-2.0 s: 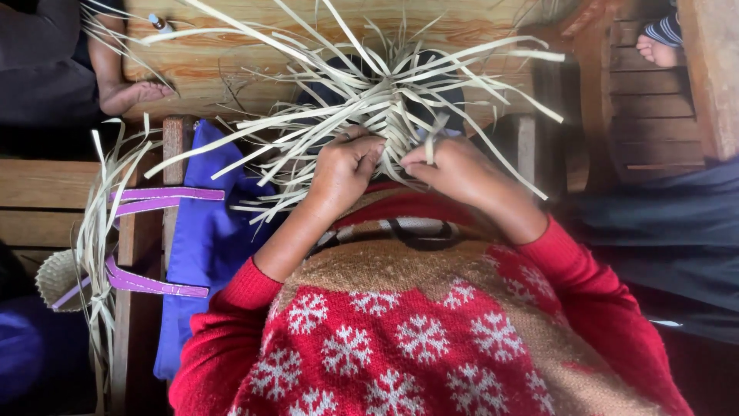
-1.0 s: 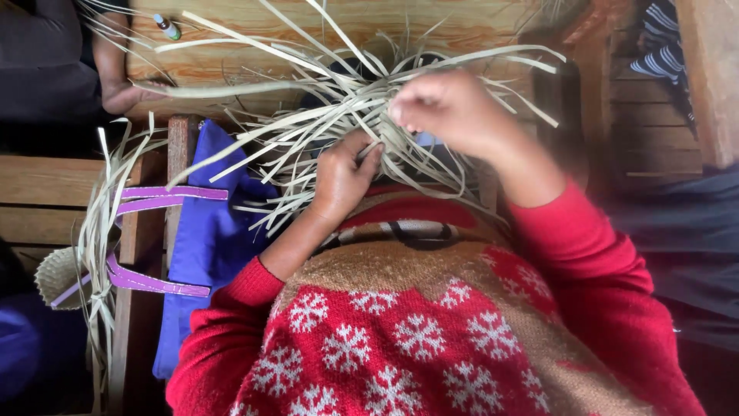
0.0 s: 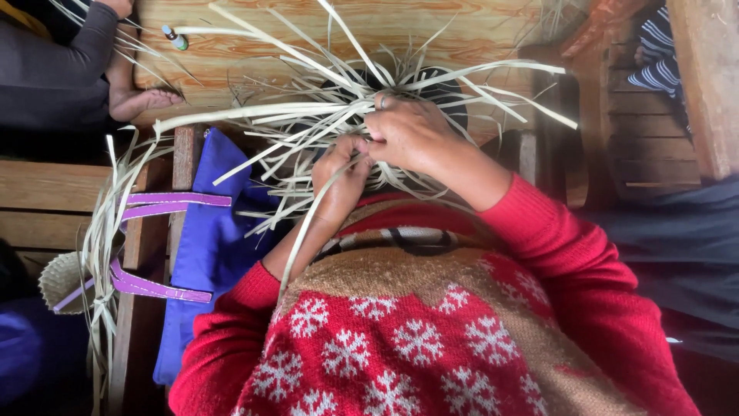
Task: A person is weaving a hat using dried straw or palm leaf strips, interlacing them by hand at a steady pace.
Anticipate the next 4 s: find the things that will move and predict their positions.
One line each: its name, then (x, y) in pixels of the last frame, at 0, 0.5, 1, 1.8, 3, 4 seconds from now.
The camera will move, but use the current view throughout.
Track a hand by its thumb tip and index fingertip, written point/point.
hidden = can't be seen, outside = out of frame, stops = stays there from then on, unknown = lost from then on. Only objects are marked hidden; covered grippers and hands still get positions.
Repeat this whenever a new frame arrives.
left hand: (378, 155)/(368, 147) (374, 150)/(377, 149) (370, 150)/(363, 158) (375, 138)/(377, 140) (388, 160)/(395, 162) (387, 158)/(389, 165)
right hand: (375, 143)/(379, 147) (373, 152)/(376, 151) (324, 260)/(299, 243) (404, 145)/(392, 146) (391, 174)/(389, 169) (394, 165)/(399, 161)

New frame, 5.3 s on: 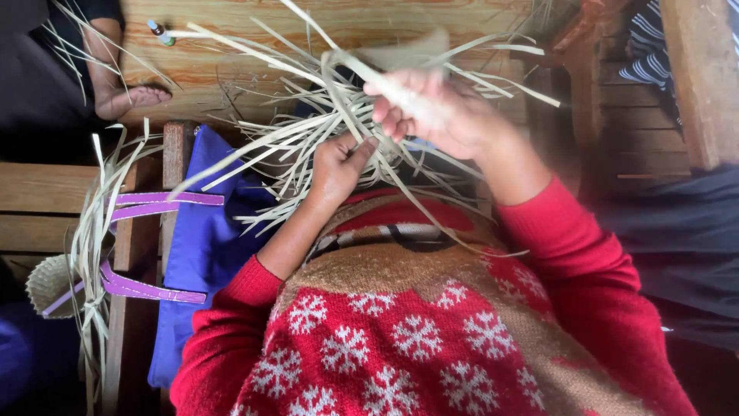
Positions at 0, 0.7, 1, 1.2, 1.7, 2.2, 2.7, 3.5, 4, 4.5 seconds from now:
partly woven straw hat: (372, 121) (368, 123) (366, 124) (360, 124) (363, 122) (381, 110) (393, 107) (400, 105) stops
bundle of straw strips: (91, 233) (91, 233) (91, 233) (91, 233) (91, 233) (91, 233) (91, 233) (98, 270) (89, 261) (63, 271)
left hand: (376, 143)/(382, 151) (350, 123)/(347, 155) (327, 120)/(354, 142) (297, 137)/(322, 144) (320, 215)/(302, 210) (331, 90)/(323, 89) (368, 88)/(355, 75) (61, 282)/(65, 279) (66, 259)/(57, 267) (73, 266)/(70, 279)
right hand: (435, 90)/(374, 93) (421, 174)/(422, 184) (446, 193)/(445, 198) (464, 204)/(455, 201) (394, 149)/(415, 101) (390, 162)/(417, 140) (397, 158)/(426, 139) (442, 168)/(449, 137) (436, 187)/(444, 186) (454, 185)/(458, 179)

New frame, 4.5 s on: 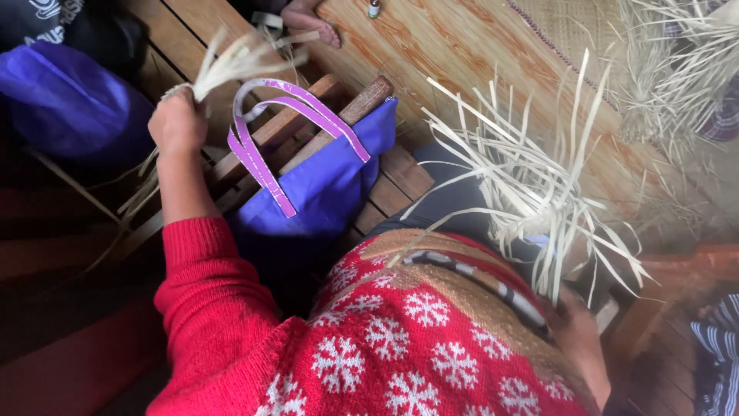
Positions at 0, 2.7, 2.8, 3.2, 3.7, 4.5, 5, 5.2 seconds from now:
bundle of straw strips: (194, 98) (164, 70) (165, 69) (76, 37) (196, 101) (121, 60) (230, 54) (261, 52)
left hand: (208, 102)/(193, 108) (195, 140)/(193, 130) (195, 138)/(185, 126) (99, 72)/(71, 37) (210, 82)/(217, 81) (64, 31)/(130, 63) (236, 49)/(248, 52) (282, 68)/(293, 69)

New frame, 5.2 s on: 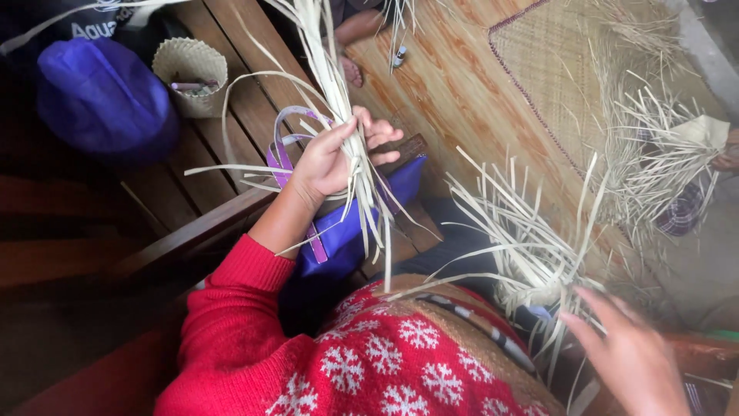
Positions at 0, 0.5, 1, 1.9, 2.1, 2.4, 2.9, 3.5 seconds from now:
bundle of straw strips: (337, 104) (353, 125) (360, 129) (246, 89) (227, 88) (263, 81) (290, 86) (282, 77)
knotted straw tie: hidden hidden hidden (442, 262) (487, 197) (452, 198) (389, 239) (389, 239)
left hand: (355, 123)/(366, 126) (353, 114)/(371, 126) (373, 130)/(380, 133) (245, 70)/(248, 82) (196, 67)/(207, 70) (244, 59)/(247, 58) (268, 66)/(284, 64) (288, 72)/(292, 63)
right hand: (560, 313)/(574, 287) (411, 206)/(410, 199) (386, 187)/(386, 177) (445, 243)/(445, 254) (484, 197)/(479, 194) (450, 195)/(451, 187) (446, 208)/(433, 205) (369, 197)/(361, 180)

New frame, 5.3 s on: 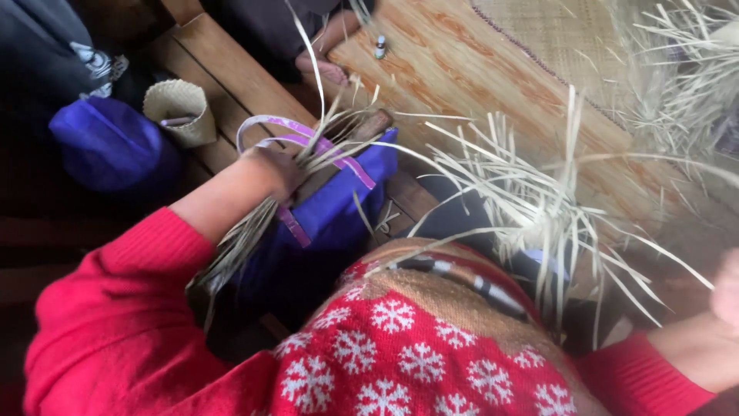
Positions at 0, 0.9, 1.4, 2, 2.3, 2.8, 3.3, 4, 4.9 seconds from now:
partly woven straw hat: (540, 220) (560, 225) (565, 223) (565, 223) (565, 223) (536, 222) (537, 227) (526, 226) (527, 226)
bundle of straw strips: (277, 191) (261, 175) stops
single long straw strip: hidden hidden (541, 233) (545, 213) (584, 175) (454, 194) (519, 217) (504, 210) (453, 183)
left hand: (290, 197)/(284, 181) (545, 208)/(535, 219) (571, 203)/(588, 220) (468, 98)/(487, 102) (439, 95)/(428, 71) (515, 205)/(534, 203) (550, 221)/(548, 221) (521, 203)/(538, 224) (533, 237)/(537, 232)

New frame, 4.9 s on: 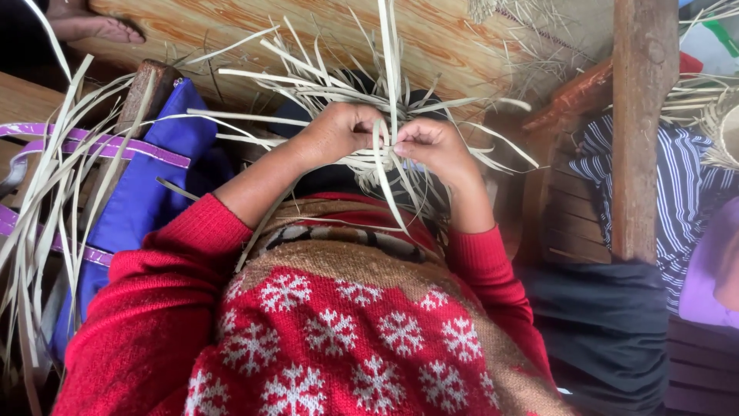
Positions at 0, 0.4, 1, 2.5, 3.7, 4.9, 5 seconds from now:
partly woven straw hat: (379, 136) (381, 135) (386, 129) (386, 107) (396, 95) stops
single long straw strip: (283, 121) (302, 159) (426, 131) hidden hidden hidden hidden
left hand: (386, 146)/(389, 140) (393, 158)/(391, 151) (377, 147)/(379, 146) (376, 136)/(382, 131) (393, 133)/(391, 130) stops
right hand: (391, 151)/(392, 138) (391, 152)/(392, 140) (487, 119)/(483, 110) (392, 172)/(398, 136) (398, 129)/(395, 132) (406, 127)/(416, 119) (402, 95)/(418, 86)

